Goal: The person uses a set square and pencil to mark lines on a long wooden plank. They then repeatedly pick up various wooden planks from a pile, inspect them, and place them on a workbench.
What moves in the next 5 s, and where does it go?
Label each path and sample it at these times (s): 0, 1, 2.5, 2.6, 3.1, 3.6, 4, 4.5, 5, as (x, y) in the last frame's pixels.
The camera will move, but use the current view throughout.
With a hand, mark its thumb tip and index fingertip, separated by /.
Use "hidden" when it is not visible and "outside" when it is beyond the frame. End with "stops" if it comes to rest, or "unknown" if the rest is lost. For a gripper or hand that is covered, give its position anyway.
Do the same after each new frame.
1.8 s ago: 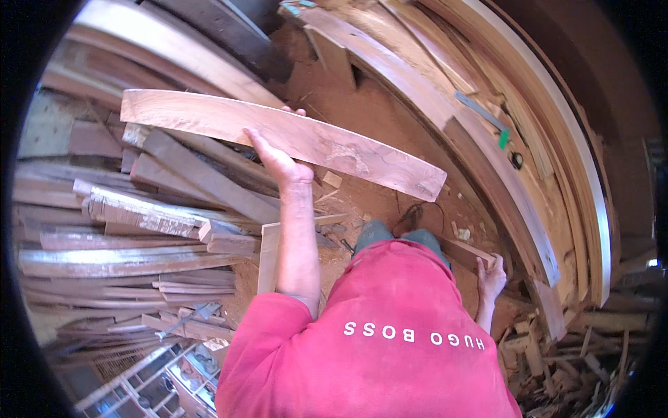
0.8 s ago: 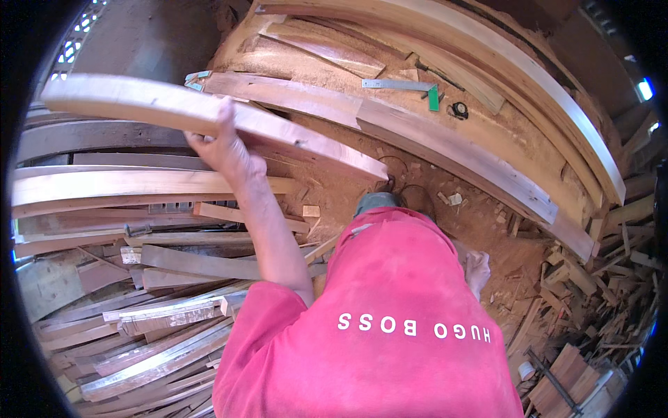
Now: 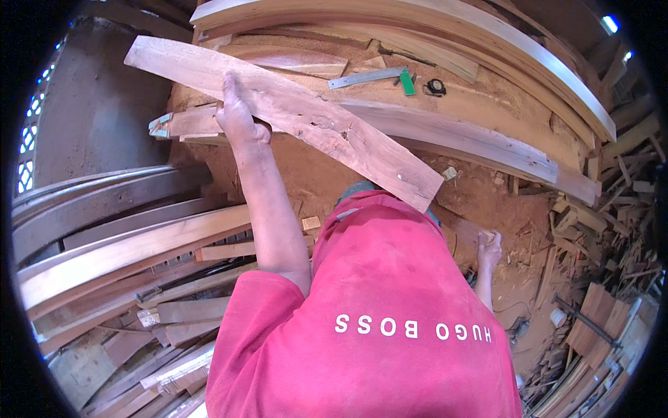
curved wooden plank with knotty grain: (292, 109) (281, 77) (412, 109) (420, 117) (463, 126) (462, 134) (460, 137) stops
curved wooden plank with square mortises: (464, 230) (460, 237) (489, 233) (491, 234) (492, 232) (494, 232) (499, 234) stops
left hand: (228, 75)/(234, 71) (203, 65)/(232, 34) (333, 74)/(343, 60) (355, 85)/(362, 74) (438, 116)/(437, 118) (447, 134)/(447, 141) (452, 150)/(467, 122) (441, 147)/(452, 121) (440, 144)/(454, 120)
right hand: (481, 234)/(494, 233) (481, 247)/(492, 251) (499, 238)/(509, 240) (502, 237)/(511, 239) (501, 235)/(511, 235) (503, 234)/(513, 235) stops

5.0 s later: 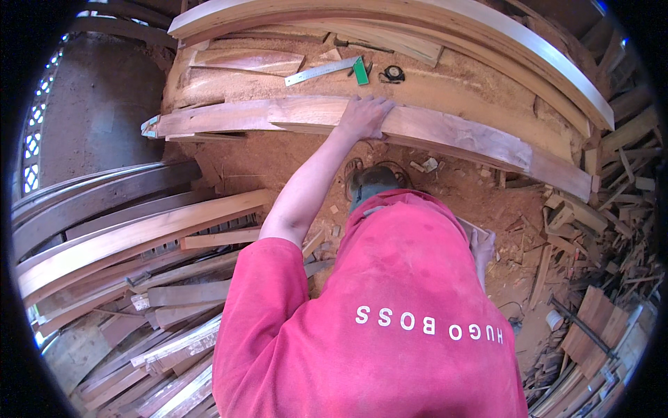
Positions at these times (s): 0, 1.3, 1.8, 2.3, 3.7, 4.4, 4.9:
curved wooden plank with knotty grain: (400, 123) (404, 122) (406, 122) (406, 123) (425, 123) stops
curved wooden plank with square mortises: (471, 231) (460, 227) (461, 226) (458, 220) (477, 227) (441, 182) (427, 182)
left hand: (379, 132)/(392, 104) (380, 136)/(390, 103) (376, 135)/(388, 103) (379, 135)/(390, 103) (429, 205)/(453, 186) (416, 182)/(452, 170) (412, 194)/(456, 169)
right hand: (475, 229)/(488, 230) (475, 230)/(487, 232) (475, 231)/(487, 233) (473, 224)/(485, 222) (606, 324)/(604, 306) (567, 286)/(562, 273) (544, 269)/(532, 272)

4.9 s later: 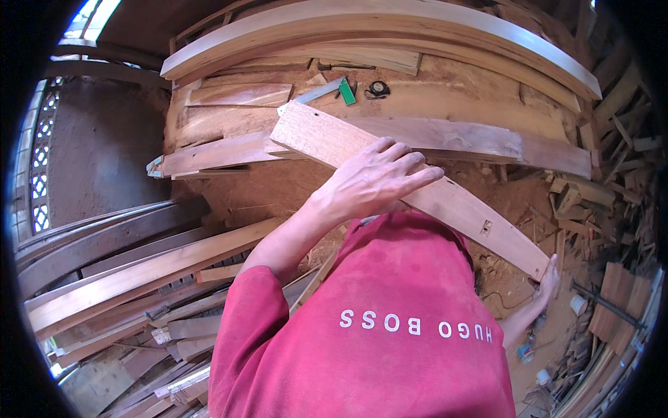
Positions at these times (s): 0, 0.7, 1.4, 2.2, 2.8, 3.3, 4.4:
curved wooden plank with square mortises: (423, 188) (420, 177) (423, 183) (520, 215) (505, 192) (376, 156) (283, 53)
left hand: (402, 201)/(439, 170) (431, 195)/(466, 186) (409, 195)/(448, 163) (327, 168)/(354, 124) (230, 107)/(198, 81) (220, 128)/(243, 90) (211, 8)/outside
right hand: (555, 255)/(544, 261) (566, 254)/(559, 251) (556, 251)/(544, 255) (602, 255)/(592, 241) (567, 245)/(594, 235) (502, 204)/(511, 209) (458, 191)/(470, 181)

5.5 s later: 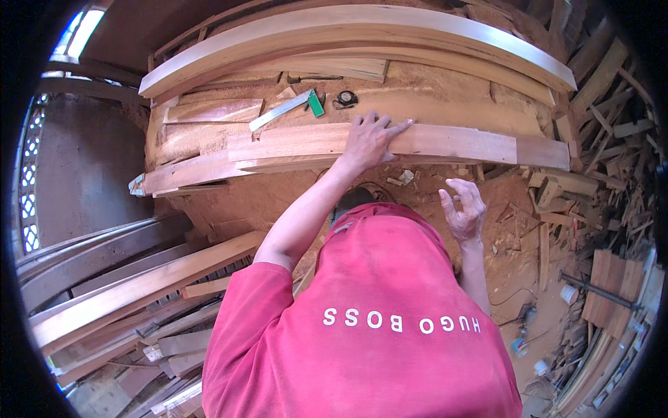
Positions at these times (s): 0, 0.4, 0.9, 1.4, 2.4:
curved wooden plank with square mortises: (376, 140) (385, 86) (283, 27) (346, 124) (364, 140)
left hand: (395, 158)/(411, 121) (405, 117)/(399, 58) outside (252, 104)/(281, 94) (351, 154)/(357, 154)
right hand: (442, 192)/(450, 183) (436, 182)/(443, 173) (444, 178)/(452, 165) (416, 200)/(418, 185) (427, 156)/(423, 120)

